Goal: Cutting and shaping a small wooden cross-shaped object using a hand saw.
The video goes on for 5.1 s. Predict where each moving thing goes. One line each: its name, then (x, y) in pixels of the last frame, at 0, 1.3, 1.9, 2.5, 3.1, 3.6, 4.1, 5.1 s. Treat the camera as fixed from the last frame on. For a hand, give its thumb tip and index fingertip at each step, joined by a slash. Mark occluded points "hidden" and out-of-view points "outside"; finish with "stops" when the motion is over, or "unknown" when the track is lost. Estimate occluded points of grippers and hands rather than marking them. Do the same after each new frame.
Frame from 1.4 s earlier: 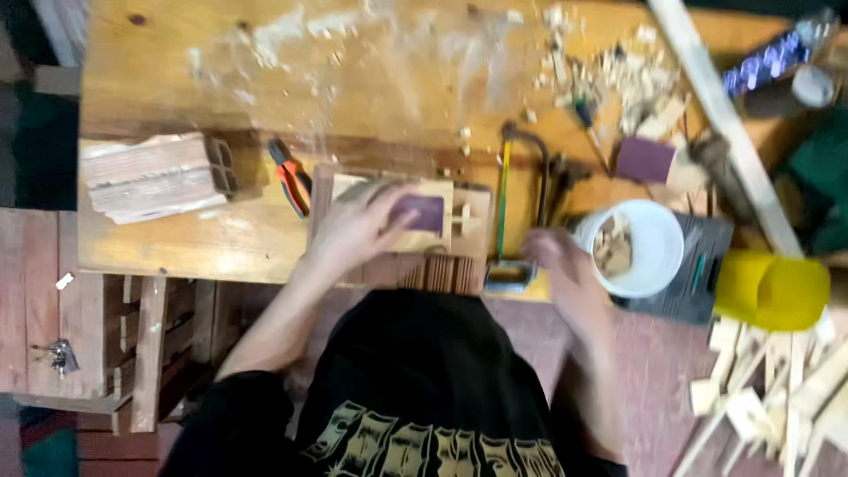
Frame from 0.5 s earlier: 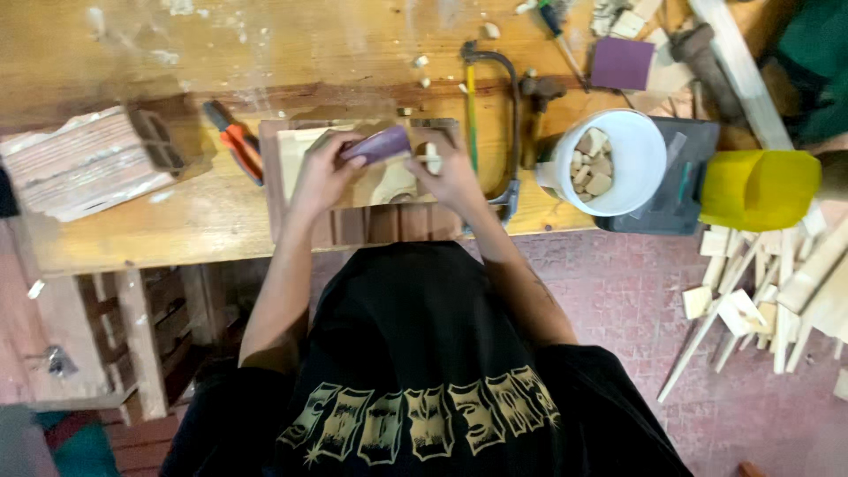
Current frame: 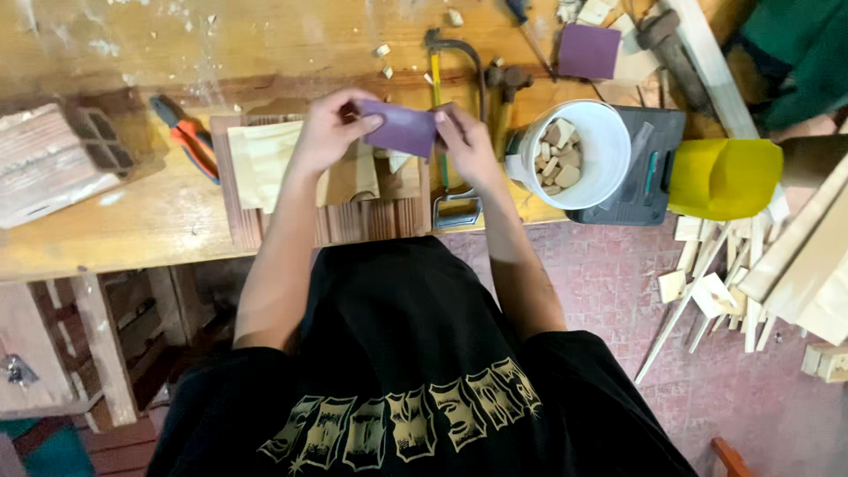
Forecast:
purple sandpaper strip: (396, 129) (524, 42) stops
metal hacksaw: (460, 119) (460, 119) (460, 119) (462, 137) (471, 132) (474, 84) (359, 107) (335, 129)
small wooden cross: (395, 159) (379, 128) (347, 143) (349, 143) (350, 145) (349, 145) (348, 140) (340, 138)
left hand: (381, 124)/(378, 101) (230, 139)/(210, 118) (272, 159)/(242, 136) (355, 157)/(340, 148) (365, 162)/(336, 126) (357, 156)/(317, 113) (347, 164)/(346, 149) (341, 152)/(339, 150)
right hand: (435, 122)/(425, 118) (386, 138)/(369, 114) (398, 130)/(378, 107) (444, 201)/(451, 227) (471, 205)/(476, 212) (496, 143)/(494, 167) (410, 178)/(430, 206) (377, 187)/(399, 212)

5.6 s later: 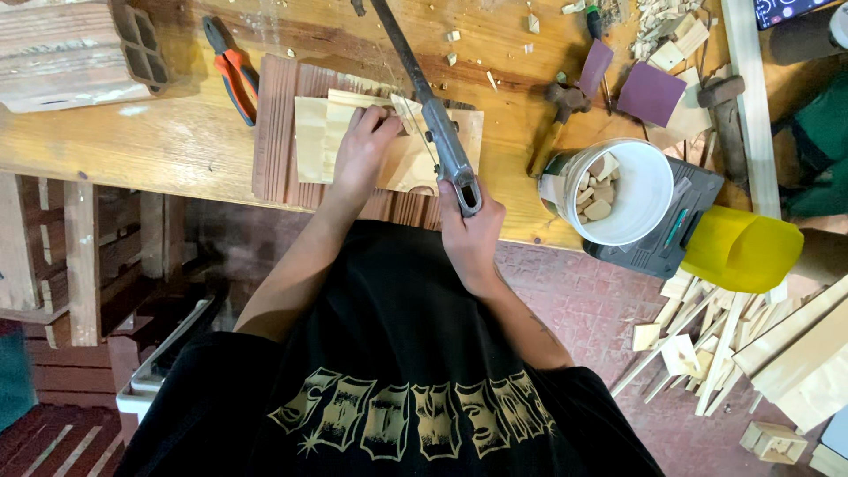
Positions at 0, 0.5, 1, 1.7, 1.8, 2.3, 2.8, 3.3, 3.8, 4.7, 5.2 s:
metal hacksaw: (423, 105) (425, 97) (409, 71) (414, 85) (413, 85) (416, 79) (413, 81) (415, 76) (415, 70) (400, 71) (401, 78)
right hand: (444, 179)/(452, 207) (440, 171)/(444, 197) (425, 139)/(427, 164) (429, 156)/(433, 178) (427, 153)/(433, 173) (428, 145)/(431, 171) (423, 148)/(429, 172) (429, 141)/(432, 168) (425, 121)/(426, 153) (405, 122)/(416, 149) (412, 136)/(426, 164)

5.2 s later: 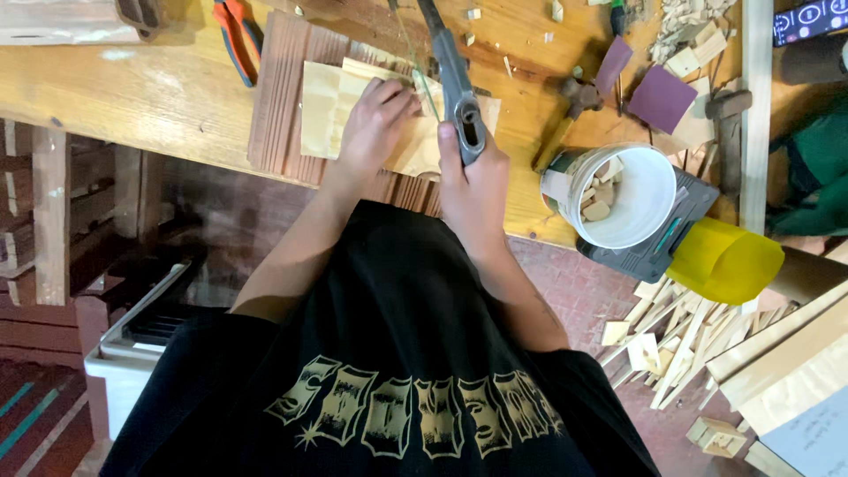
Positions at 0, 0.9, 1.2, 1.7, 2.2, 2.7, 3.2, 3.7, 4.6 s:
left hand: (418, 103)/(414, 104) (413, 109)/(411, 104) (404, 118)/(416, 104) (417, 116)/(418, 105) (417, 119)/(423, 103) (409, 115)/(418, 112) (419, 114)/(419, 104) stops
right hand: (445, 123)/(452, 154) (445, 110)/(444, 135) (447, 112)/(451, 144) (448, 119)/(450, 143) (455, 119)/(453, 150) (438, 120)/(448, 138) (441, 91)/(446, 122) (447, 105)/(451, 136) (443, 106)/(447, 125)

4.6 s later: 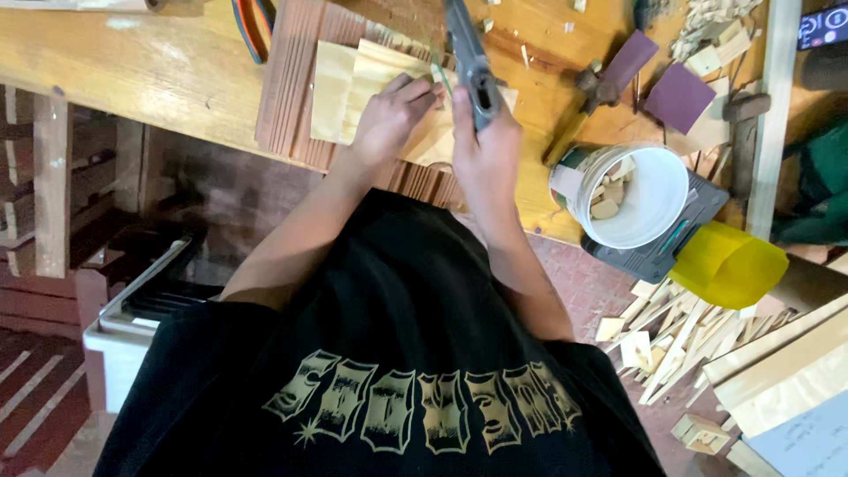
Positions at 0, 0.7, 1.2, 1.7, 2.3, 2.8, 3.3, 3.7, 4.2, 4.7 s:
metal hacksaw: (468, 45) (464, 43) (471, 37) (476, 51) (466, 36) (478, 55) (465, 38) (461, 36) (457, 30) (449, 21)
left hand: (435, 107)/(437, 95) (429, 105)/(432, 99) (432, 106)/(439, 97) (429, 100)/(435, 97) (434, 106)/(434, 96) (428, 101)/(439, 97) (427, 127)/(431, 100) (435, 103)/(433, 95) (431, 108)/(438, 98) (430, 108)/(435, 97)
right hand: (463, 96)/(465, 115) (454, 90)/(458, 106) (468, 104)/(471, 129) (466, 109)/(467, 128) (459, 77)/(462, 105) (479, 114)/(479, 149) (458, 82)/(456, 95) (457, 86)/(458, 101) (449, 79)/(448, 84) (438, 60)/(445, 76)

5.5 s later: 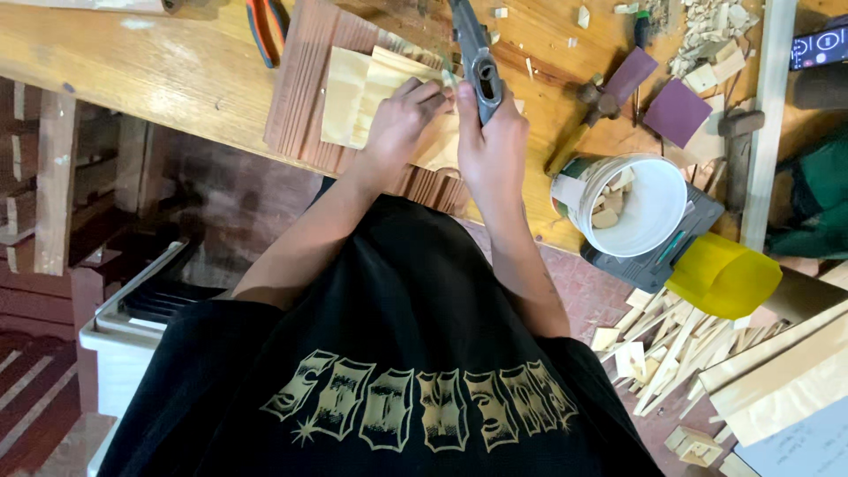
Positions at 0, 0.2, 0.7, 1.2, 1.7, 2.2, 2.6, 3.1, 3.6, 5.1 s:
metal hacksaw: (473, 44) (469, 44) (477, 58) (485, 64) (468, 61) (480, 52) (479, 60) (492, 63) (471, 46) (488, 32)
left hand: (443, 109)/(448, 101) (437, 114)/(448, 100) (446, 106)/(444, 100) (438, 104)/(444, 103) (445, 105)/(444, 98) (435, 110)/(444, 103) (436, 103)/(445, 101) (438, 101)/(443, 102) (441, 109)/(444, 98) (412, 186)/(409, 170)
right hand: (465, 87)/(472, 98) (463, 93)/(470, 106) (472, 106)/(477, 117) (476, 107)/(475, 114) (456, 97)/(461, 107) (470, 76)/(471, 97) (474, 103)/(483, 128) (478, 94)/(487, 116) (461, 87)/(463, 92) (492, 91)/(482, 118)

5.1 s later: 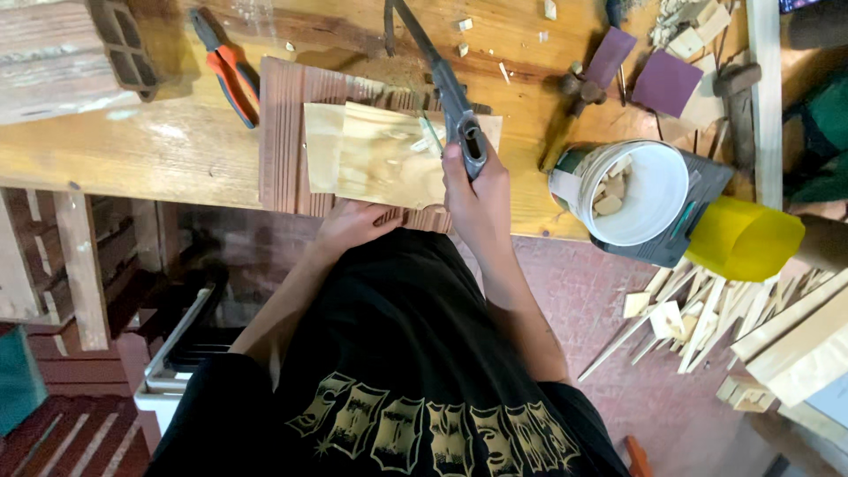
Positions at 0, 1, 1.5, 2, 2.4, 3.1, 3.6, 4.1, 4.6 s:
metal hacksaw: (444, 86) (443, 114) (438, 114) (428, 101) (431, 104) (448, 119) (450, 130) (448, 130) (453, 112)
left hand: (406, 221)/(400, 206) (417, 157)/(423, 150) (419, 152)/(422, 147) (417, 156)/(426, 147) (413, 153)/(428, 143) (415, 152)/(429, 145) (415, 147)/(426, 148) (414, 143)/(425, 143) (426, 145)/(425, 145)
right hand: (458, 140)/(455, 163) (437, 160)/(438, 166) (432, 155)/(435, 152) (422, 138)/(433, 140) (426, 141)/(429, 141) (456, 160)/(464, 168) (451, 178)/(468, 183) (445, 171)/(459, 175) (449, 151)/(457, 157)

